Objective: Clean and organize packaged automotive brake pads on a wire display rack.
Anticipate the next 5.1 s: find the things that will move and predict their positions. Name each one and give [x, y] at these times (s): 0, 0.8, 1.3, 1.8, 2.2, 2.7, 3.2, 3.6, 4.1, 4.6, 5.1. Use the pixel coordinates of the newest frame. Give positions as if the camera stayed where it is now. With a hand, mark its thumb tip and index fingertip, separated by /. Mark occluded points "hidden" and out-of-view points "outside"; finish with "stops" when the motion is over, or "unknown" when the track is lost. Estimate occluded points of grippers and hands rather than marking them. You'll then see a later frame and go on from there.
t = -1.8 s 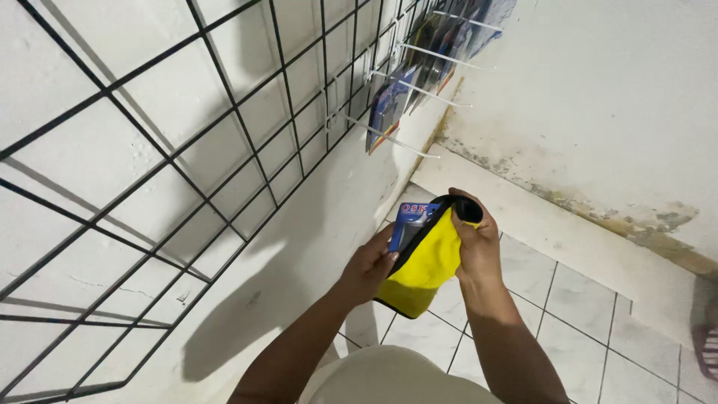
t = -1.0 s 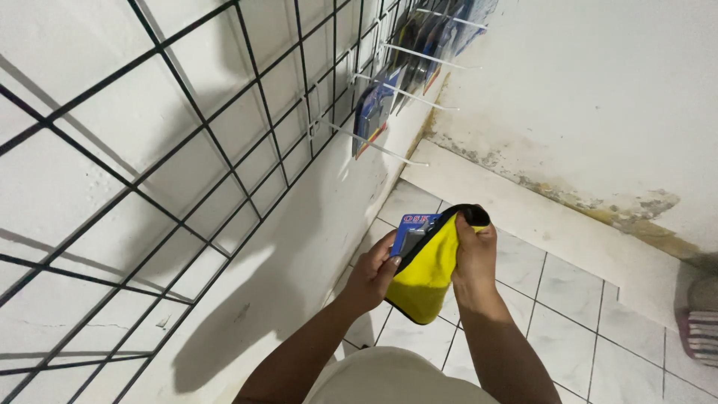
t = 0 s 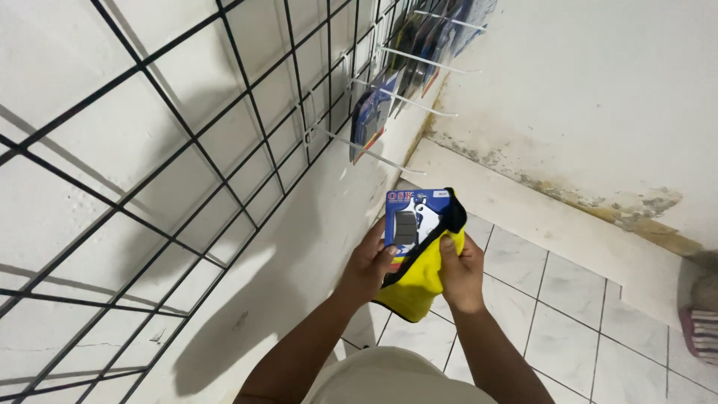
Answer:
yellow cloth with black trim: [422, 273] [424, 240] [425, 250] [420, 268] [461, 264] [426, 282] [413, 281] [405, 279] [409, 256] [409, 227] [427, 170]
blue OSK brake pad pack: [415, 224] [417, 206] [426, 210] [410, 212] [413, 208] [424, 212] [407, 218] [400, 209] [404, 211] [407, 172] [414, 65]
left hand: [393, 246]/[390, 210] [389, 244]/[389, 211] [414, 260]/[400, 211] [390, 241]/[379, 203] [396, 237]/[389, 197] [404, 242]/[403, 192] [378, 260]/[377, 204] [377, 258]/[367, 193] [400, 272]/[372, 204] [406, 259]/[372, 169] [423, 192]/[388, 66]
right hand: [447, 235]/[438, 246] [403, 247]/[452, 198] [405, 247]/[433, 222] [431, 233]/[427, 237] [442, 255]/[453, 209] [443, 246]/[433, 247] [426, 248]/[415, 244] [417, 242]/[410, 237] [425, 236]/[415, 224] [421, 199]/[408, 185] [423, 105]/[406, 85]

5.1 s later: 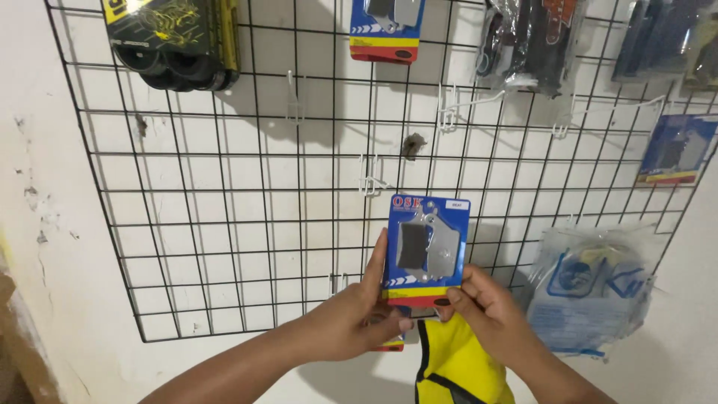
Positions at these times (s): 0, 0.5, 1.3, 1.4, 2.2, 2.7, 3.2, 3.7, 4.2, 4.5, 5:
yellow cloth with black trim: [458, 362] [464, 305] [448, 233] [446, 227] [429, 157] [428, 157] [426, 157] [427, 151] [426, 153] [425, 158] [420, 162]
blue OSK brake pad pack: [425, 250] [420, 179] [417, 89] [419, 78] [398, 9] [398, 8] [404, 7] outside [412, 3] [409, 9] [404, 16]
left hand: [402, 322]/[384, 228] [415, 235]/[383, 152] [424, 140]/[387, 56] [423, 130]/[386, 46] [417, 53]/outside [390, 54]/outside [394, 56]/outside [401, 41]/outside [397, 49]/outside [395, 54]/outside [398, 56]/outside
right hand: [453, 296]/[442, 280] [446, 215]/[432, 207] [442, 127]/[427, 117] [443, 118]/[429, 105] [430, 41]/[412, 34] [429, 45]/[412, 42] [434, 47]/[418, 36] [438, 41]/[424, 30] [437, 46]/[422, 33] [433, 52]/[418, 41] [423, 58]/[409, 51]

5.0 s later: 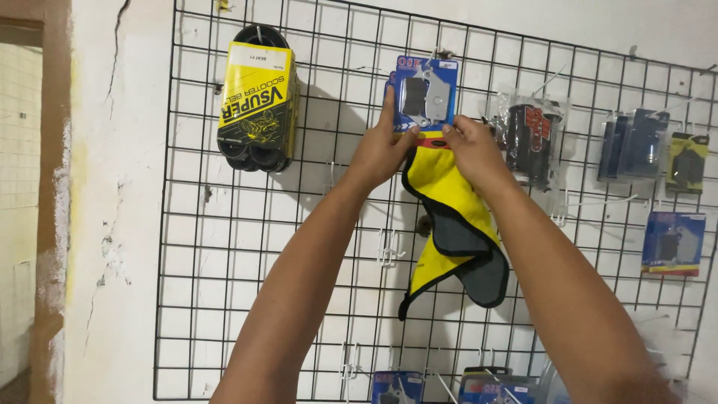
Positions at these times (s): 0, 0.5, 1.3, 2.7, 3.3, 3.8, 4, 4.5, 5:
left hand: [419, 130]/[393, 88] [415, 134]/[390, 91] [413, 140]/[387, 99] [408, 137]/[388, 89] [387, 130]/[390, 111] [397, 134]/[391, 114] [396, 135]/[392, 116] [394, 138]/[393, 120] [388, 130]/[376, 109]
right hand: [447, 132]/[435, 128] [437, 133]/[428, 126] [432, 138]/[423, 134] [431, 135]/[424, 131] [451, 115]/[440, 118] [451, 123]/[442, 123] [450, 128]/[440, 127] [441, 135]/[435, 133] [484, 127]/[471, 133]

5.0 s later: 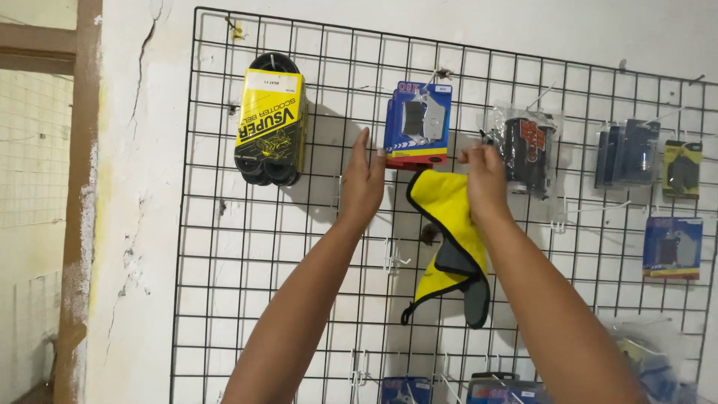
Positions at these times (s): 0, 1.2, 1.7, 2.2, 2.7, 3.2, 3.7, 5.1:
yellow cloth with black trim: [450, 241] hidden outside outside outside outside outside outside
blue OSK brake pad pack: [406, 393] [406, 393] [406, 393] [493, 355] outside outside outside outside

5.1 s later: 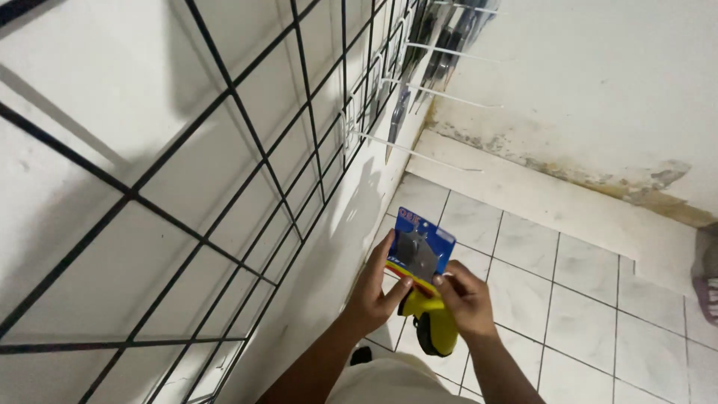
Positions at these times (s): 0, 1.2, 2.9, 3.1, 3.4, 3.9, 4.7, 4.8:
yellow cloth with black trim: [432, 320] [411, 241] [408, 268] [400, 268] [394, 248] [402, 259] [388, 278] [399, 260]
blue OSK brake pad pack: [418, 251] [392, 264] [391, 243] [384, 243] [385, 241] [386, 248] [397, 235] [382, 249]
left hand: [409, 282]/[395, 234] [376, 240]/[401, 237] [380, 259]/[394, 241] [376, 260]/[394, 235] [358, 255]/[385, 242] [352, 235]/[394, 230] [360, 233]/[395, 221] [363, 237]/[398, 224]
right hand: [434, 282]/[431, 267] [394, 277]/[382, 269] unknown

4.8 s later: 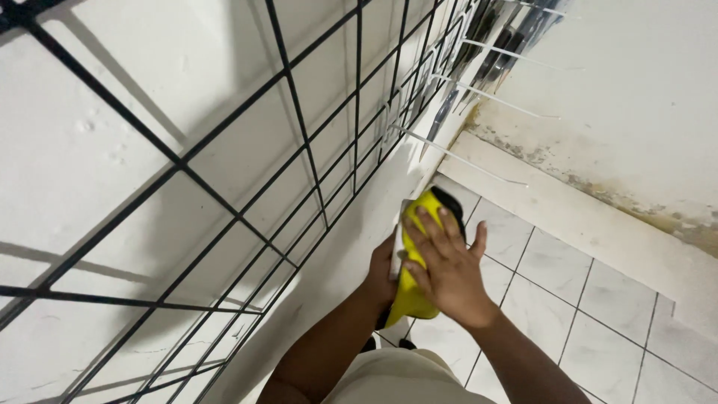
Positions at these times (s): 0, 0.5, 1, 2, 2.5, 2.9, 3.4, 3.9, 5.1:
yellow cloth with black trim: [423, 254] [421, 248] [417, 257] [415, 280] [400, 257] [409, 271] [415, 258] stops
blue OSK brake pad pack: [406, 240] [405, 232] hidden hidden [423, 209] [444, 218] [434, 212] [431, 213] [429, 220]
left hand: [388, 226]/[425, 218] [382, 222]/[407, 222] [385, 213]/[406, 210] [394, 225]/[409, 213] [396, 220]/[430, 207] [407, 218]/[430, 214] [394, 189]/[453, 198] [409, 205]/[453, 201] [399, 213]/[445, 202]
right hand: [405, 263]/[407, 225] [400, 269]/[404, 226] [401, 244]/[403, 206] [417, 215]/[406, 193] [391, 266]/[392, 234] [397, 266]/[397, 234] [404, 276]/[394, 259] [405, 278]/[393, 258] [407, 289]/[392, 265]

